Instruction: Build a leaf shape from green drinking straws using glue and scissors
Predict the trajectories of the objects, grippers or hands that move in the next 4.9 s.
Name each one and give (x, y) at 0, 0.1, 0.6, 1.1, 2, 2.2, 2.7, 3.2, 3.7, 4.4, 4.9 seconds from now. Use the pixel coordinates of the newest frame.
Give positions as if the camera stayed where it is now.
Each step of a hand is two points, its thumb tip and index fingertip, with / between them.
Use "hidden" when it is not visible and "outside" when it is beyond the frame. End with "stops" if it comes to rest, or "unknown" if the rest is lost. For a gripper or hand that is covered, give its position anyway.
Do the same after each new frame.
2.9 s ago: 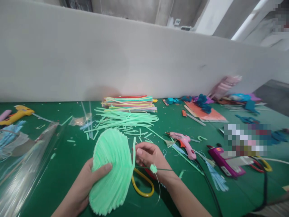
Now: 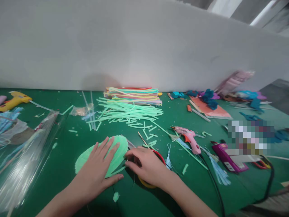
green pipe-cleaner leaf: (103, 158) (103, 158) (102, 157) (102, 158) (102, 157) (102, 157) (102, 158) (102, 157) (102, 158) (108, 158) (106, 166)
left hand: (121, 173)/(121, 145) (119, 172)/(120, 146) (119, 166)/(121, 144) (123, 167)/(127, 157) (123, 183)/(125, 166) (123, 178)/(127, 160) (121, 175)/(127, 160) (123, 176)/(127, 160) (118, 178)/(125, 162) (107, 154)/(102, 136) (106, 153)/(103, 143)
right hand: (127, 165)/(126, 160) (128, 173)/(127, 164) (124, 160)/(130, 160) (130, 156)/(129, 160) (130, 154)/(129, 157) (130, 154)/(130, 157) (130, 155)/(129, 157) (130, 160)/(126, 160) (129, 165)/(125, 158) (134, 162)/(132, 158) (131, 164)/(131, 163)

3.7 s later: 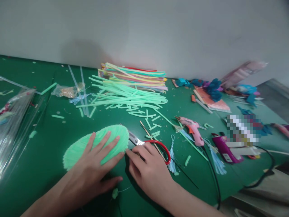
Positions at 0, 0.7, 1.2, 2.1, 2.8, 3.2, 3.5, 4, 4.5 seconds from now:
green pipe-cleaner leaf: (97, 149) (105, 150) (103, 159) (94, 162) (94, 164) (95, 165) (95, 165) (94, 165) (93, 169)
left hand: (116, 171)/(125, 154) (104, 145)/(96, 123) (102, 145)/(98, 132) (97, 147)/(97, 137) (96, 145)/(99, 134) (98, 146)/(101, 135) (97, 146)/(100, 135) (98, 147)/(100, 135) (97, 143)/(100, 132)
right hand: (131, 158)/(125, 150) (136, 155)/(133, 150) (133, 156)/(133, 155) (129, 149)/(134, 150) (127, 164)/(130, 154) (125, 163)/(130, 152) (125, 163)/(131, 153) (127, 163)/(131, 152) (137, 156)/(125, 156)

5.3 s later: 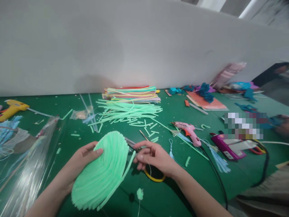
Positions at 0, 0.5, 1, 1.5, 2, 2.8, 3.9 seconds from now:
green pipe-cleaner leaf: (102, 172) (108, 168) (109, 160) (112, 157) (114, 163) stops
pink hot glue gun: (188, 131) (188, 131) (188, 128) (189, 122) (156, 131) (155, 135) (155, 135)
left hand: (105, 149)/(106, 144) (107, 151)/(110, 146) (106, 145)/(102, 143) (111, 144)/(106, 143) (112, 148)/(109, 147) stops
right hand: (139, 154)/(134, 149) (132, 161)/(132, 154) (185, 131)/(196, 131) (187, 127)/(193, 126) (159, 137)/(162, 137) stops

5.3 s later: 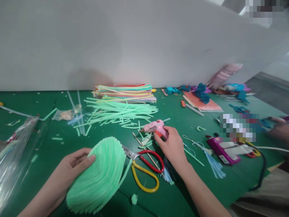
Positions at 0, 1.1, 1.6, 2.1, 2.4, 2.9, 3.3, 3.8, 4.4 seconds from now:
green pipe-cleaner leaf: (98, 177) (101, 179) (100, 179) (97, 180) (96, 177) (103, 180) (103, 190) (108, 186) (110, 185)
left hand: (97, 158)/(98, 153) (100, 159)/(103, 154) (100, 160)/(104, 152) (100, 158)/(98, 152) (94, 155)/(92, 154) (103, 162)/(102, 156) (103, 179)/(108, 158) (122, 161)/(117, 156) (123, 160)/(120, 155)
right hand: (156, 133)/(161, 128) (132, 155)/(133, 160) (130, 156)/(130, 161) (128, 161)/(123, 156) (133, 160)/(132, 155) (125, 178)/(126, 172) (125, 188)/(126, 176) (127, 168)/(129, 162) (128, 165)/(129, 161)

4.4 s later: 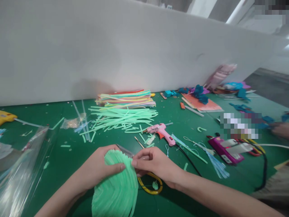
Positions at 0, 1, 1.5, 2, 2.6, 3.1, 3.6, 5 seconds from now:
green pipe-cleaner leaf: (116, 186) (115, 186) (111, 165) (100, 153) (111, 154) (108, 155) stops
pink hot glue gun: (161, 131) (161, 131) (161, 131) (161, 131) (161, 131) (161, 131) (160, 131) (159, 138)
left hand: (127, 163)/(124, 158) (126, 164)/(124, 159) (112, 142)/(108, 138) (88, 142)/(85, 135) (114, 155)/(103, 144) (107, 154)/(98, 142) stops
right hand: (131, 167)/(132, 164) (130, 173)/(133, 170) (143, 143)/(143, 130) (133, 146)/(135, 148) (141, 141)/(140, 146) (145, 137)/(143, 140) (161, 139)/(169, 137) (157, 146)/(161, 145)

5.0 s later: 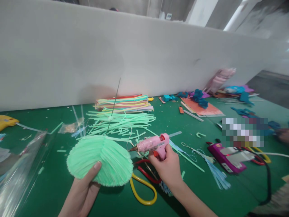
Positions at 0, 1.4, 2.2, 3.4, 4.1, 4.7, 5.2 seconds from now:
green pipe-cleaner leaf: (100, 161) (100, 161) (99, 160) (96, 165) (103, 167) stops
pink hot glue gun: (154, 145) (154, 145) (154, 145) (162, 136) stops
left hand: (100, 160)/(91, 147) (100, 160)/(92, 147) (100, 159)/(92, 146) (105, 164)/(91, 150) (110, 170)/(97, 151) (108, 165)/(96, 150) (108, 168)/(98, 154)
right hand: (151, 152)/(156, 151) (152, 152)/(157, 151) (152, 151)/(156, 149) (147, 146)/(145, 148) (139, 157)/(137, 156) (140, 163)/(138, 162) (137, 165)/(138, 164)

